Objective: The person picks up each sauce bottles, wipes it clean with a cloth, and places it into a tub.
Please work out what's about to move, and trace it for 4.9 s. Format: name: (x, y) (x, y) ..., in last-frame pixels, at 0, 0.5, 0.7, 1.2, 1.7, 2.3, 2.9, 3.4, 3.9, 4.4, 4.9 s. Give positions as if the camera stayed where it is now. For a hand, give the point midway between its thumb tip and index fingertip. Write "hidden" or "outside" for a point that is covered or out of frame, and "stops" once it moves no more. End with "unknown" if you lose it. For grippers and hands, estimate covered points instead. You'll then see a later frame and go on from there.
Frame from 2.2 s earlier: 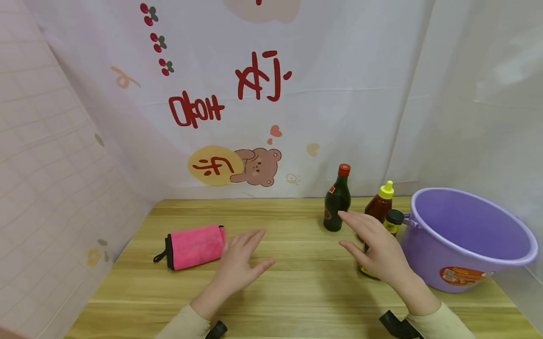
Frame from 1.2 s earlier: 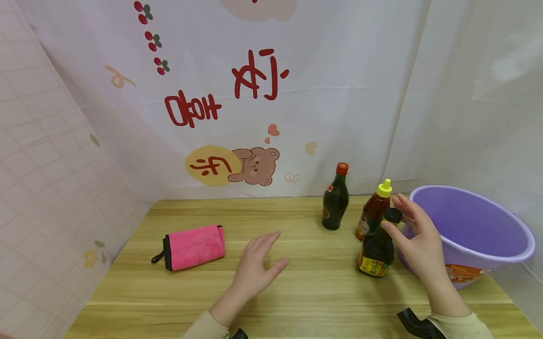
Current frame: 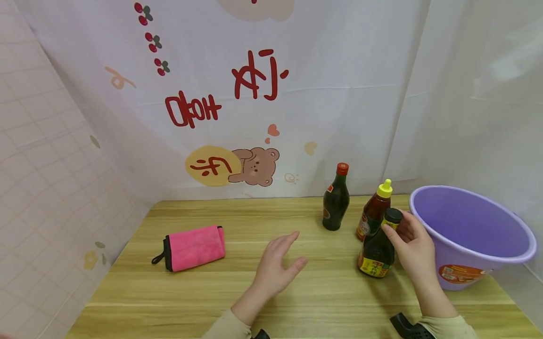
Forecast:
dark sauce bottle with black cap and yellow label: (378, 248) (377, 247) (373, 244) (344, 238) (323, 239) (304, 235) (297, 235) (295, 235) stops
left hand: (304, 246) (305, 243) (303, 241) (290, 234) (263, 229) (247, 231) (229, 234) (223, 237) (219, 239) (216, 246) (216, 245)
right hand: (392, 220) (391, 219) (386, 215) (353, 211) (327, 212) (306, 209) (298, 209) stops

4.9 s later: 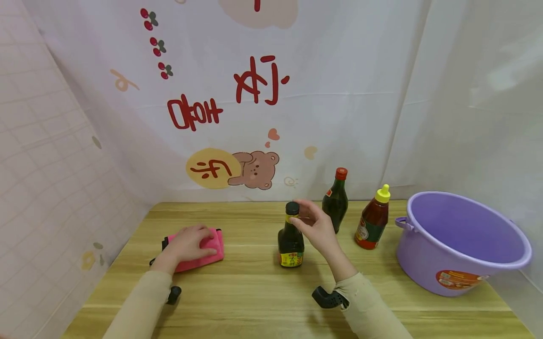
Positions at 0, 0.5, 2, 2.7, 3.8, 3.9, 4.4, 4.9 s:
pink cloth with black trim: (193, 250) (194, 250) (196, 252) (197, 255) (247, 228) (249, 226) (261, 227) (266, 231)
left hand: (214, 247) (214, 246) (213, 253) (214, 248) (261, 224) (264, 223) (275, 223) (280, 228)

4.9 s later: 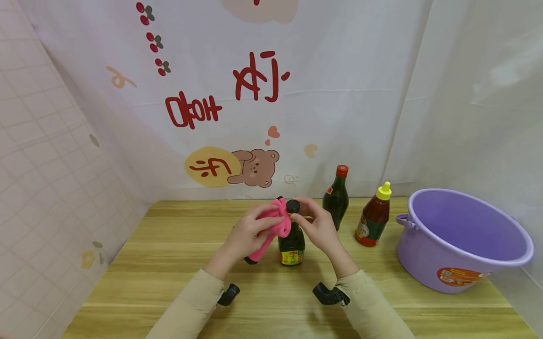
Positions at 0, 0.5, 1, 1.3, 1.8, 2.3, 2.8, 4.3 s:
pink cloth with black trim: (268, 231) (266, 238) (265, 242) (262, 244) (260, 249) (257, 256) (256, 260) (260, 225)
left hand: (281, 227) (280, 237) (277, 242) (275, 246) (272, 250) (273, 258) (275, 264) (275, 223)

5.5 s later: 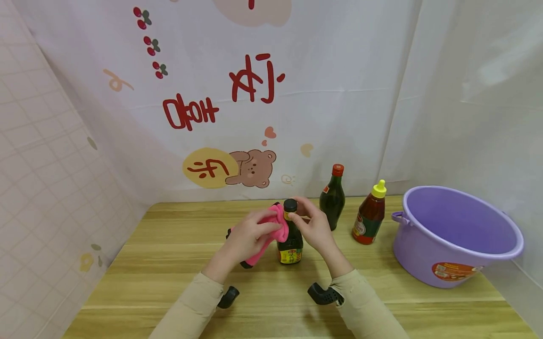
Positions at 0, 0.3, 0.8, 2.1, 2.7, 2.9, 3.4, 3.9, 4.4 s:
pink cloth with black trim: (264, 234) (263, 239) (262, 242) (257, 252) (255, 258) (254, 259) (254, 260) (250, 261) (243, 258)
left hand: (278, 234) (278, 239) (277, 242) (272, 253) (272, 259) (273, 262) (274, 265) (269, 263) (260, 256)

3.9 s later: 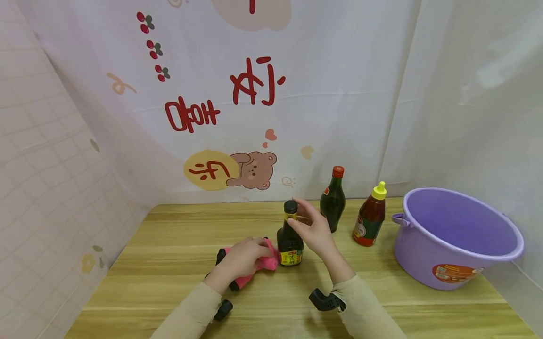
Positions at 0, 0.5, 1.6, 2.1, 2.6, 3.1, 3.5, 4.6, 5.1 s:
pink cloth with black trim: (250, 262) (244, 259) (243, 254) (250, 241) (264, 226) (269, 228) (267, 234) (260, 245) (259, 247)
left hand: (270, 265) (260, 258) (259, 250) (267, 237) (278, 223) (283, 225) (281, 233) (276, 245) (274, 247)

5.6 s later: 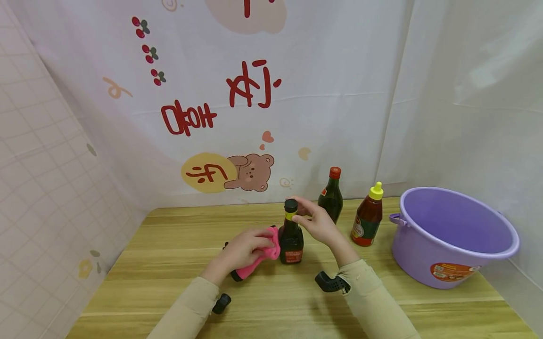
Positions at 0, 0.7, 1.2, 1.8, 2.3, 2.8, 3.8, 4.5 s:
pink cloth with black trim: (256, 252) (255, 257) (255, 258) (246, 243) (256, 228) (264, 229) (264, 240) (263, 243)
left hand: (271, 253) (274, 259) (273, 262) (263, 241) (271, 225) (278, 227) (280, 239) (279, 241)

